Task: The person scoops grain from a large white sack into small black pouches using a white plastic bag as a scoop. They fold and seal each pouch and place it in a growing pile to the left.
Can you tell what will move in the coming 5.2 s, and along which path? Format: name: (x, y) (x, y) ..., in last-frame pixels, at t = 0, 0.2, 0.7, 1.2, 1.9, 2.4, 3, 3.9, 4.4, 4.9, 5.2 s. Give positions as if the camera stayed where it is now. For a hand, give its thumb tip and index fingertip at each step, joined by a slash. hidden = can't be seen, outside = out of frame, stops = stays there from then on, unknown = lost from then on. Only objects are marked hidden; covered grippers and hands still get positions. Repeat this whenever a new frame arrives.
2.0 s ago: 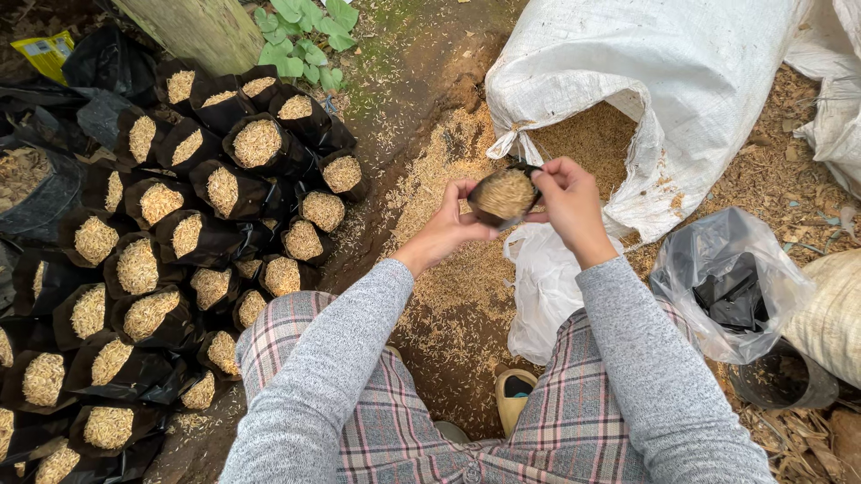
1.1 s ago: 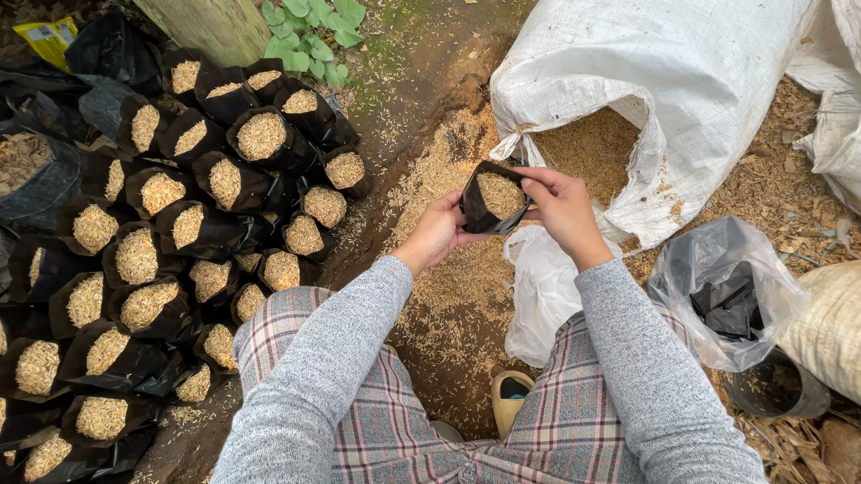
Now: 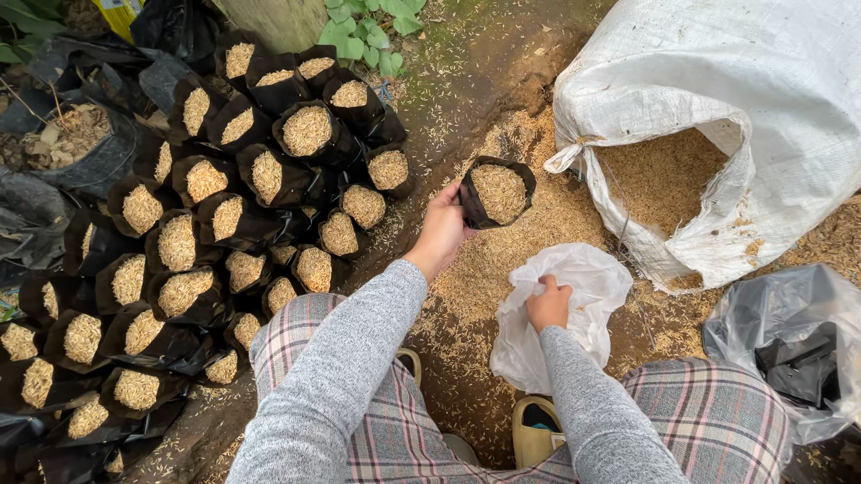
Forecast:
black pouch filled with grain: (496, 192) (495, 192) (524, 197) (543, 223) (529, 199) (542, 218) (548, 220) (425, 263) (344, 307) (437, 165) (453, 153)
white plastic bag: (558, 312) (555, 314) (596, 250) (613, 245) (593, 294) (570, 293) stops
left hand: (468, 208)/(476, 184) (468, 209)/(477, 183) (491, 208)/(506, 185) (514, 227)/(535, 205) (499, 208)/(507, 183) (513, 238)/(523, 179) (522, 253)/(525, 192) (364, 341)/(372, 309) (250, 352)/(250, 321) (386, 290)/(387, 261) (426, 263)/(429, 222)
right hand: (530, 291)/(541, 272) (533, 290)/(540, 278) (597, 223)/(611, 195) (594, 231)/(618, 185) (585, 226)/(584, 216) (577, 200)/(560, 198) (576, 205)/(562, 207) (448, 236)/(454, 229) (360, 270)/(369, 257) (474, 154)/(473, 154) (483, 137)/(489, 135)

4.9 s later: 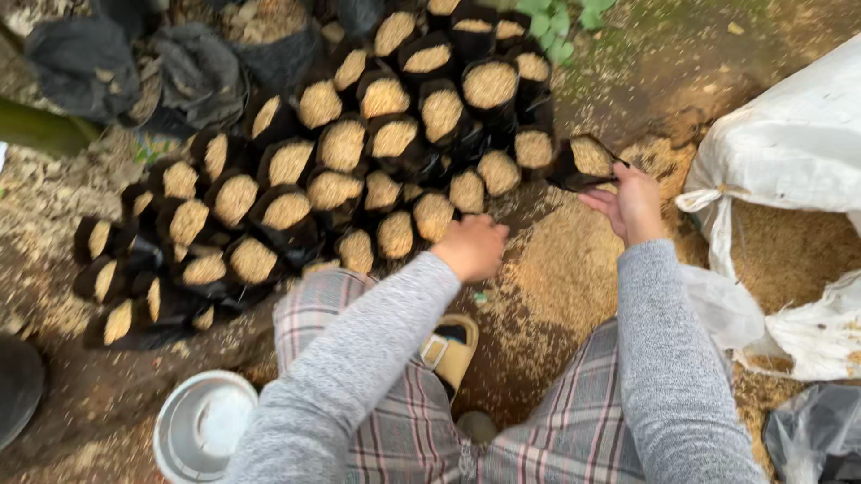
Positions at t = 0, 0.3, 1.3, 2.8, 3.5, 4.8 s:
black pouch filled with grain: (585, 161) (595, 156) (566, 132) stops
left hand: (489, 261)/(494, 234) (534, 250)/(546, 213) (573, 215)/(573, 190) (591, 349)/(601, 324) (581, 345)/(590, 323) (575, 335)/(583, 312)
right hand: (618, 165)/(609, 165) (624, 152)/(624, 153) (616, 130)/(601, 142) outside outside outside

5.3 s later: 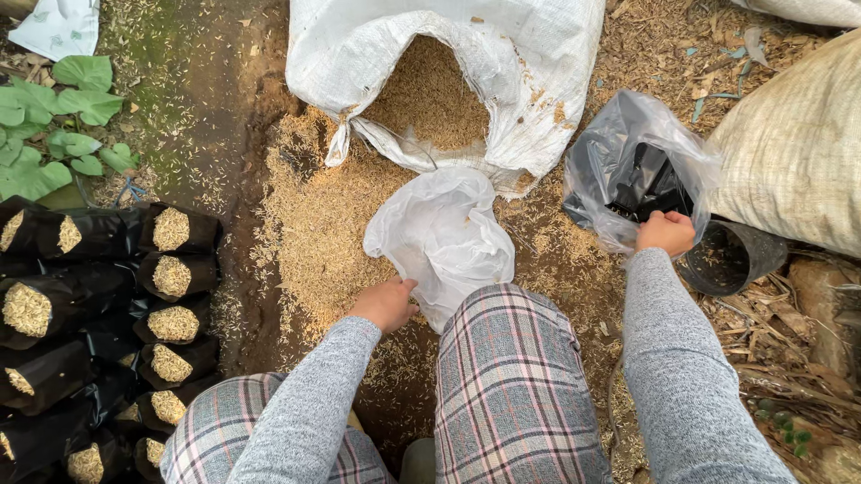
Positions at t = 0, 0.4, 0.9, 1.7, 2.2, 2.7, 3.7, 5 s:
small black plastic pouch: hidden hidden hidden (384, 203) (260, 252) (301, 248) (321, 237) (325, 241)
flat black plastic pouch: hidden hidden hidden hidden (305, 276) (361, 206) hidden hidden
left hand: (415, 309)/(412, 282) (424, 308)/(421, 280) (413, 301)/(409, 273) (351, 273)/(355, 245) (256, 255)/(308, 242) (284, 241)/(334, 231) (313, 245)/(312, 222) (318, 267)/(317, 263)
right hand: (656, 215)/(661, 213) (662, 221)/(679, 220) (669, 192)/(671, 200) (414, 203)/(428, 201) (321, 297)/(334, 284) (384, 202)/(382, 194) (472, 134)/(462, 115) (330, 265)/(359, 251)

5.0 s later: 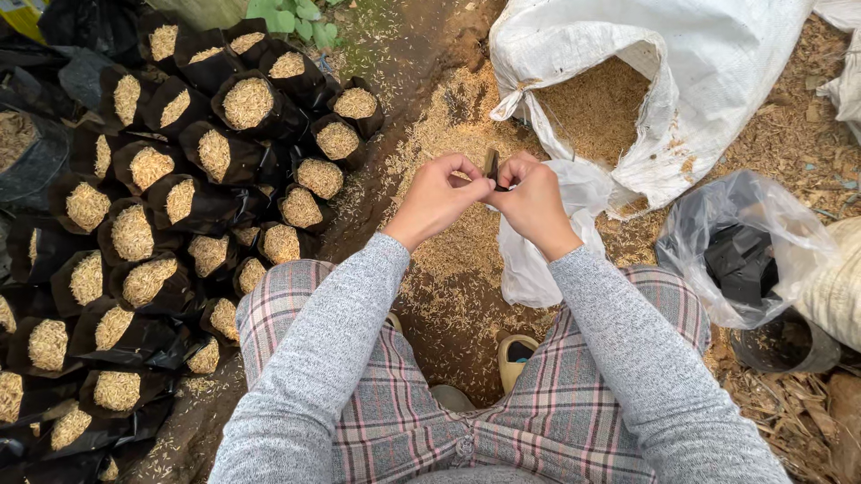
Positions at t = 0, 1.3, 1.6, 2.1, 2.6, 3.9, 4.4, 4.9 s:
small black plastic pouch: (492, 171) (487, 174) (470, 164) (474, 165) (476, 155) (478, 140) (474, 143) (485, 166)
left hand: (485, 186)/(478, 185) (478, 191)/(474, 189) (465, 181)/(461, 180) (466, 180)/(460, 178) (443, 164)/(441, 168) (446, 161)/(461, 163) (438, 160)/(459, 146) (456, 182)/(473, 164)
right hand: (479, 194)/(510, 193) (479, 195)/(507, 196) (472, 195)/(481, 180) (483, 180)/(483, 176) (505, 163)/(508, 164) (522, 156)/(528, 159) (515, 159)/(520, 160) (471, 195)/(464, 185)

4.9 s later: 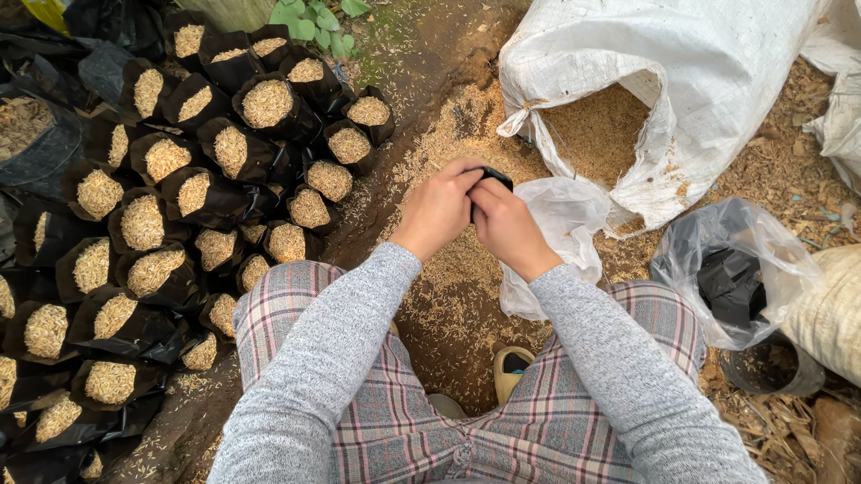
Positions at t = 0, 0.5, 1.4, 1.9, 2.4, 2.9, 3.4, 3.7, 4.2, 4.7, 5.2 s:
white plastic bag: (558, 239) (558, 239) (558, 239) (555, 227) (552, 225) (539, 191) (553, 188) (499, 210) (487, 207) (495, 209) (520, 182)
small black plastic pouch: (492, 180) (495, 194) (492, 207) (451, 189) (458, 197) (451, 188) (453, 193) (443, 188) (429, 195) (457, 189) (484, 194)
left hand: (464, 194)/(481, 178) (471, 210)/(490, 195) (464, 218)/(475, 197) (422, 192)/(432, 175) (430, 202)/(439, 185) (425, 194)/(429, 188) (426, 206)/(426, 197) (416, 205)/(420, 193) (403, 205)/(409, 190) (437, 200)/(441, 186) (468, 203)/(475, 181)
right hand: (477, 208)/(471, 198) (477, 224)/(476, 215) (531, 202)/(525, 191) (520, 251)/(533, 222) (514, 257)/(535, 239) (528, 200)/(529, 197) (541, 206)/(556, 180) (484, 245)/(484, 208) (460, 245)/(466, 215) (490, 232)/(497, 213) (529, 203)/(534, 188)

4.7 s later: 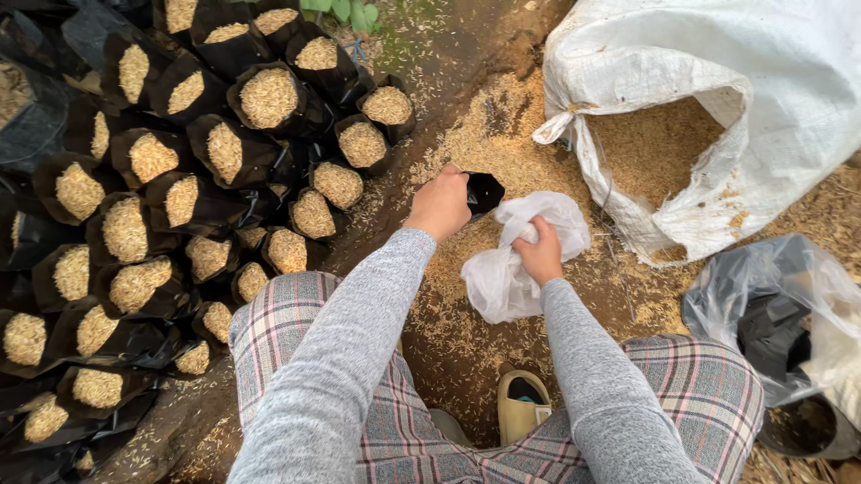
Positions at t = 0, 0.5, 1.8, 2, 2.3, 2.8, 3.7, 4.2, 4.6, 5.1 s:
white plastic bag: (525, 253) (569, 239) (566, 212) (568, 231) (567, 268) (554, 286) (549, 270) (534, 244) (530, 244) (542, 245)
small black plastic pouch: (482, 192) (511, 199) (483, 181) (484, 187) (486, 192) (495, 197) (485, 179) (477, 193) (479, 191) (497, 192)
left hand: (457, 202)/(464, 186) (492, 209)/(503, 183) (474, 192)/(475, 164) (464, 197)/(470, 182) (463, 196)/(480, 178) (483, 198)/(498, 186) (475, 181)/(474, 156) (464, 187)/(467, 166) (464, 188)/(465, 165) (480, 192)/(487, 163)
right hand: (513, 237)/(523, 217) (561, 214)/(568, 196) (553, 201)/(552, 183) (559, 214)/(559, 200) (554, 257)/(538, 238) (535, 273)/(526, 254) (548, 247)/(546, 227) (501, 231)/(535, 199) (501, 235)/(525, 206) (541, 224)/(550, 204)

